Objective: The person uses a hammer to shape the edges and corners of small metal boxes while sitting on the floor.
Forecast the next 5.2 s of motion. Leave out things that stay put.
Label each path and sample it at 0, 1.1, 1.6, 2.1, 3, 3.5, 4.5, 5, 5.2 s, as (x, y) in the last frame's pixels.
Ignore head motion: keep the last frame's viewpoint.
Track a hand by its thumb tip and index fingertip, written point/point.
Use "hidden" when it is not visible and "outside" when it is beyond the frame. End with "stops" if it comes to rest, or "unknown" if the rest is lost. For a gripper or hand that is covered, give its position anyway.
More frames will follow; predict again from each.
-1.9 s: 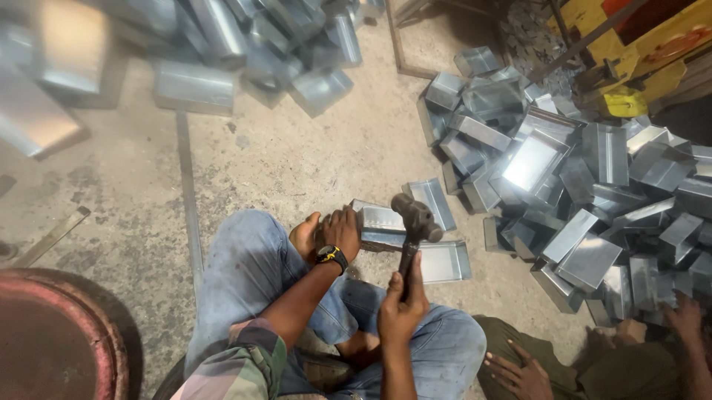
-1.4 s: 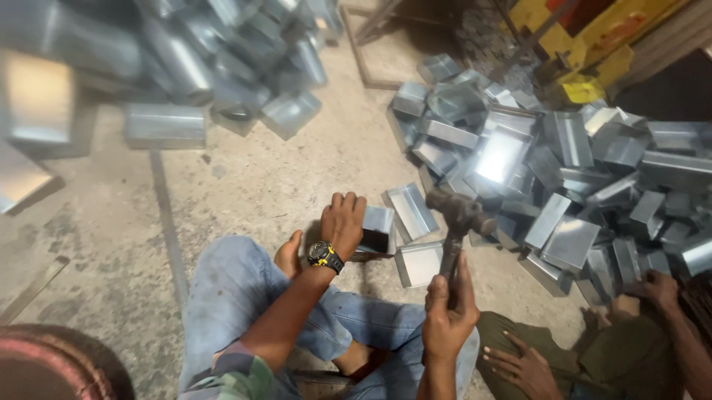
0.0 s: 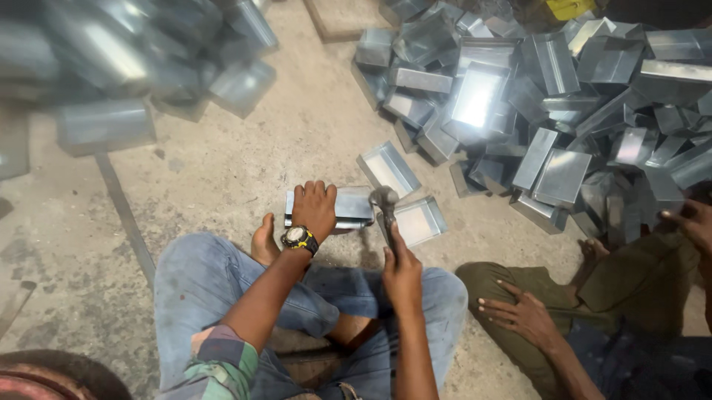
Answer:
ball-peen hammer: (387, 217) (377, 208) (385, 214) (396, 218) (413, 204) (380, 209) (380, 212) (368, 234) (358, 240)
small sheet-metal box: (330, 208) (329, 198) (329, 201) (329, 201) (330, 202) (326, 207) (308, 209) (314, 228) (297, 201)
left hand: (328, 201)/(329, 197) (327, 189)/(325, 184) (298, 203)/(291, 174) (322, 185)/(325, 178) (329, 187)/(329, 181) (330, 190)/(332, 181) (318, 208)/(320, 193) (307, 217)/(295, 207) (273, 186)/(277, 190)
right hand: (450, 265)/(450, 242) (376, 244)/(388, 222) (383, 249)/(396, 227) (390, 253)/(405, 229) (404, 242)/(420, 216) (382, 249)/(391, 223) (378, 248)/(387, 225) (371, 263)/(376, 242) (362, 260)/(363, 238)

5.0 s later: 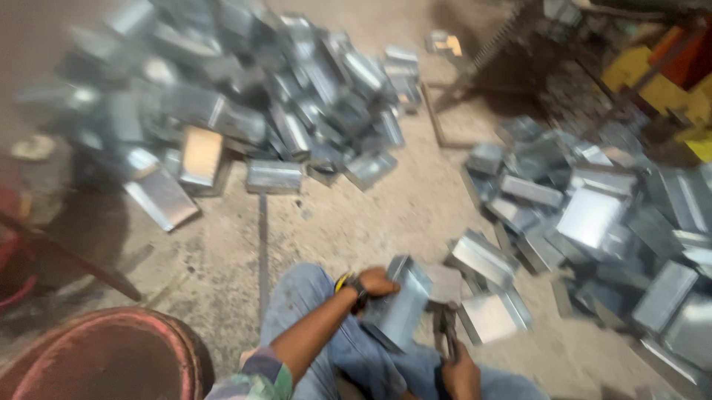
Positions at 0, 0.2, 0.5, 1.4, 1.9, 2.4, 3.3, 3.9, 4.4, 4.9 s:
ball-peen hammer: (447, 326) (436, 330) (436, 338) (432, 346) (427, 342) (430, 348) (473, 327) (496, 330) (489, 326) (526, 320)
small sheet-metal box: (398, 302) (392, 270) (290, 35) hidden hidden hidden hidden hidden hidden hidden
small sheet-metal box: (482, 260) (482, 260) (482, 260) (482, 260) (482, 260) (484, 265) (424, 270) (426, 277) (425, 284) (431, 272)
rectangular steel anvil block: (438, 284) (438, 284) (438, 284) (447, 289) (430, 289) (427, 298) stops
left hand: (395, 290)/(387, 279) (377, 252)/(378, 257) (265, 73)/(286, 74) (414, 262)/(407, 263) (400, 260)/(394, 262) (464, 276)/(469, 271) (403, 252)/(392, 236) (400, 278)/(399, 269) (418, 268)/(401, 241) (436, 280)/(427, 240)
right hand: (444, 357)/(454, 338) (435, 352)/(442, 330) (431, 358)/(436, 340) (437, 371)/(441, 357) (434, 367)/(434, 353) (437, 376)/(441, 365) (469, 358)/(472, 355) (477, 355)/(483, 353) (471, 352)/(483, 344) (490, 337)/(512, 330)

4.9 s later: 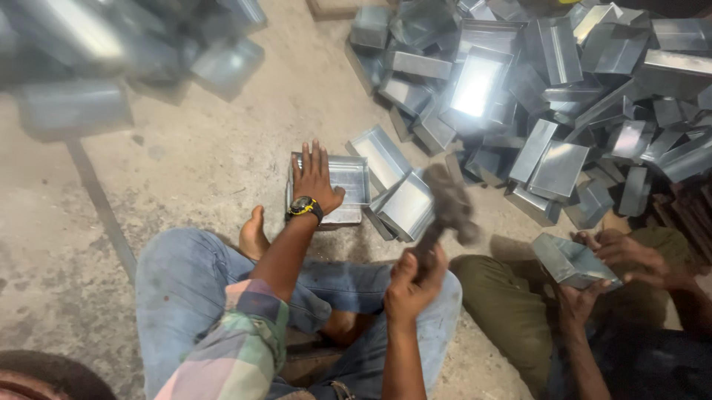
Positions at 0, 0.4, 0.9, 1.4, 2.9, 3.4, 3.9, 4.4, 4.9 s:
ball-peen hammer: (438, 226) (391, 213) (423, 200) (397, 209) (400, 201) (415, 202) (383, 201) (397, 215) (557, 280)
small sheet-metal box: (332, 182) (329, 183) (324, 194) (327, 200) (325, 176) (323, 202) (321, 203) (326, 209) (328, 198)
left hand: (338, 190)/(319, 146) (338, 191)/(321, 147) (334, 210)/(320, 161) (324, 177)/(324, 165) (335, 195)/(323, 149) (335, 223)/(318, 187) (336, 227)/(316, 191) (320, 178)/(324, 176) (328, 200)/(329, 184)
right hand: (406, 253)/(426, 237) (380, 248)/(393, 232) (396, 239)/(416, 220) (389, 239)/(399, 227) (386, 240)/(400, 222) (392, 242)/(409, 223) (376, 242)/(386, 223) (390, 248)/(399, 234) (480, 281)/(488, 249)

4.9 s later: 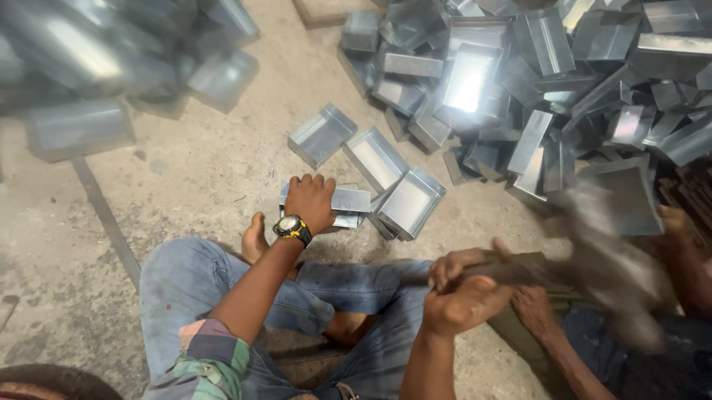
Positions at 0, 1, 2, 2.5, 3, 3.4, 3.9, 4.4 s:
ball-peen hammer: (556, 272) (399, 213) (435, 220) (345, 201) (382, 193) (381, 190) (422, 209) (551, 248)
small sheet-metal box: (326, 202) (331, 201) (334, 203) (333, 189) (339, 185) (327, 198) (331, 192) (310, 198)
left hand: (328, 204)/(328, 189) (327, 195)/(328, 186) (300, 204)/(282, 181) (305, 206)/(294, 187) (304, 190)/(300, 172) (323, 183)/(324, 176) (295, 193)/(297, 180) (311, 196)/(314, 187)
right hand: (478, 277)/(486, 244) (398, 244)/(403, 225) (422, 256)/(431, 236) (347, 235)/(360, 214) (373, 245)/(388, 218) (384, 234)/(400, 204) (413, 250)/(427, 224) (466, 254)/(437, 241)

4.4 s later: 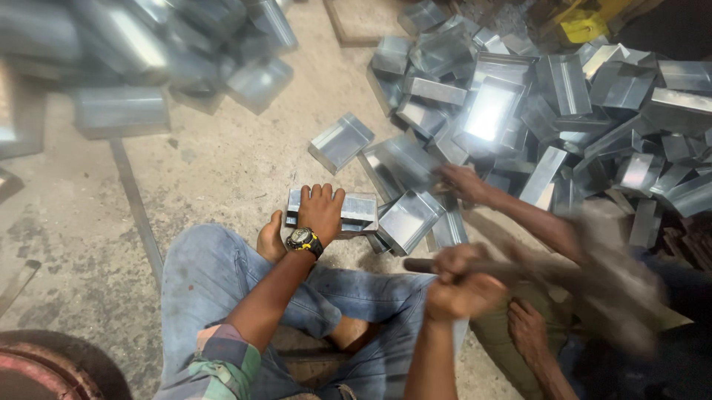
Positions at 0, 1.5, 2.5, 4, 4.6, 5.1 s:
ball-peen hammer: (562, 278) (432, 224) (371, 206) (476, 251) (386, 224) (381, 233)
small sheet-metal box: (333, 210) (333, 208) (356, 204) (351, 207) stops
left hand: (334, 208)/(338, 199) (334, 212)/(336, 197) (335, 215)/(326, 196) (315, 220)/(305, 200) (319, 220)/(312, 205) (316, 220)/(311, 204)
right hand: (482, 275)/(455, 261) (415, 269)/(425, 246) (369, 252)/(379, 221) (419, 284)/(453, 265) (364, 260)/(381, 235) (360, 267)/(378, 245)

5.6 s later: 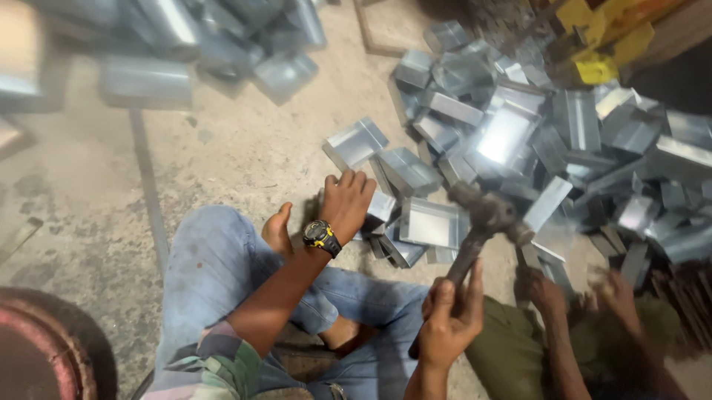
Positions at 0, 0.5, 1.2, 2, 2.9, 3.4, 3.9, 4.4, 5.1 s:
ball-peen hammer: (476, 237) (414, 259) (395, 265) (384, 266) (391, 271) (441, 250) (418, 244) (422, 235) (426, 246)
small sheet-metal box: (365, 208) (378, 222) (290, 93) hidden hidden hidden hidden hidden hidden
small sheet-metal box: (431, 222) (431, 222) (431, 222) (431, 222) (391, 217) (369, 209) (371, 202) (366, 210) (366, 222)
left hand: (360, 198)/(363, 190) (368, 209)/(380, 190) (285, 96)/(269, 86) (345, 183)/(340, 177) (357, 236)/(362, 234) (375, 205)/(364, 174) (368, 202)/(364, 171) (361, 218)/(360, 181) (355, 205)/(356, 191)
right hand: (444, 284)/(478, 261) (403, 294)/(417, 275) (384, 267)/(394, 251) (380, 285)/(390, 270) (385, 290)/(394, 274) (419, 289)/(438, 273) (408, 275)/(421, 257) (408, 269)/(422, 254) (410, 274)/(423, 263)

